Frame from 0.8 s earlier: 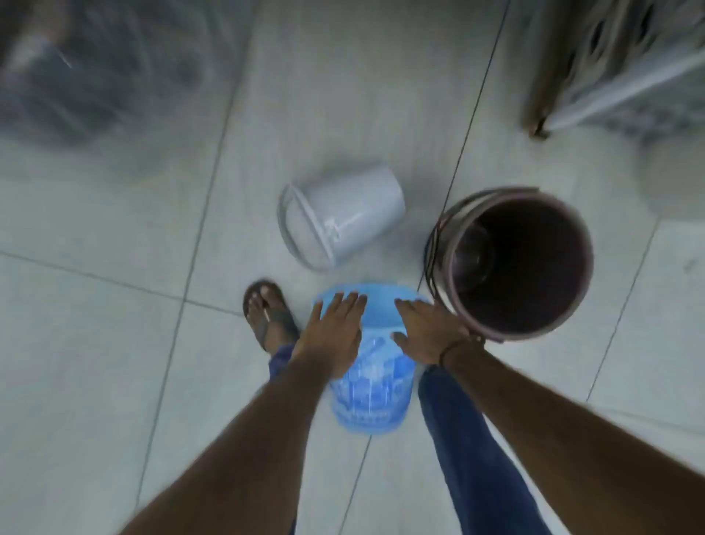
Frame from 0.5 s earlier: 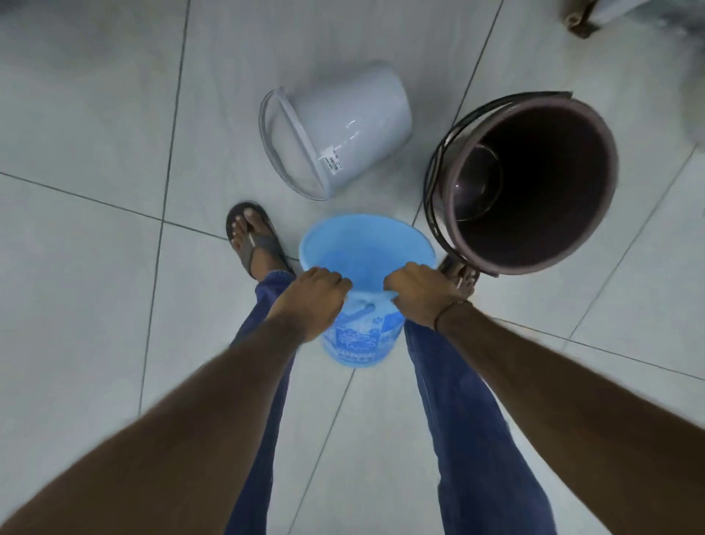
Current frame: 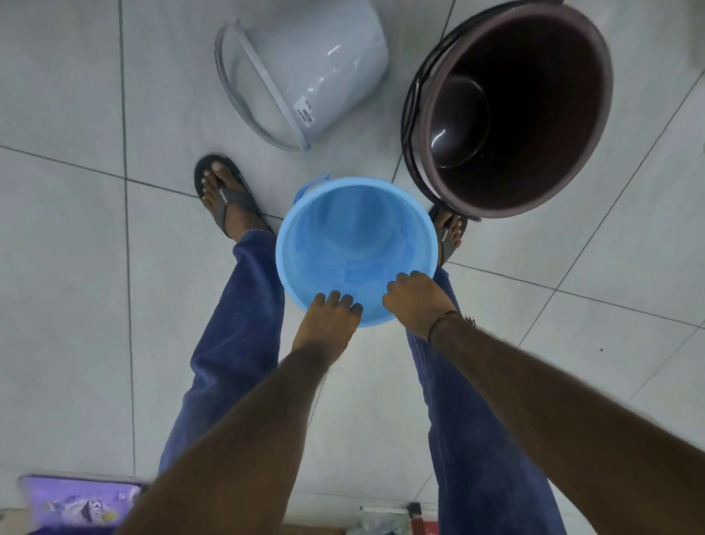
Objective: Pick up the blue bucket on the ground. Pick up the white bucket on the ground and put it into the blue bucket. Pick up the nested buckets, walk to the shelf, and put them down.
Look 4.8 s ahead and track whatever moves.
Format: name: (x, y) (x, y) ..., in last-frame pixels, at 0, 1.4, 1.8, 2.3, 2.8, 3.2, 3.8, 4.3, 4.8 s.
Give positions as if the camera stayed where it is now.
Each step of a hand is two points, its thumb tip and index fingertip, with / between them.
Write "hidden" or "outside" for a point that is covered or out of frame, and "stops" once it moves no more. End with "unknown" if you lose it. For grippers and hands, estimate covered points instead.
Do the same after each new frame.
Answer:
blue plastic bucket: (357, 250) (341, 246) (341, 246) (341, 246) (341, 246) (341, 246) (376, 288) (510, 453) (697, 152)
white plastic bucket: (311, 68) (279, 34) (308, 96) (292, 75) (388, 296) (372, 274) (368, 272) (441, 340) (573, 156)
left hand: (337, 331)/(343, 318) (272, 102)/(271, 92) (272, 164)/(282, 154) (217, 189)/(237, 175) (333, 411)/(345, 401) (337, 349)/(337, 339) (355, 239)/(354, 201) (455, 307)/(426, 208) (640, 43)/outside
right hand: (405, 302)/(398, 300) (320, 38)/(311, 43) (359, 113)/(350, 115) (396, 104)/(383, 126) (504, 366)/(494, 371) (432, 332)/(423, 327) (418, 292)/(429, 287) (599, 369)/(606, 345) outside

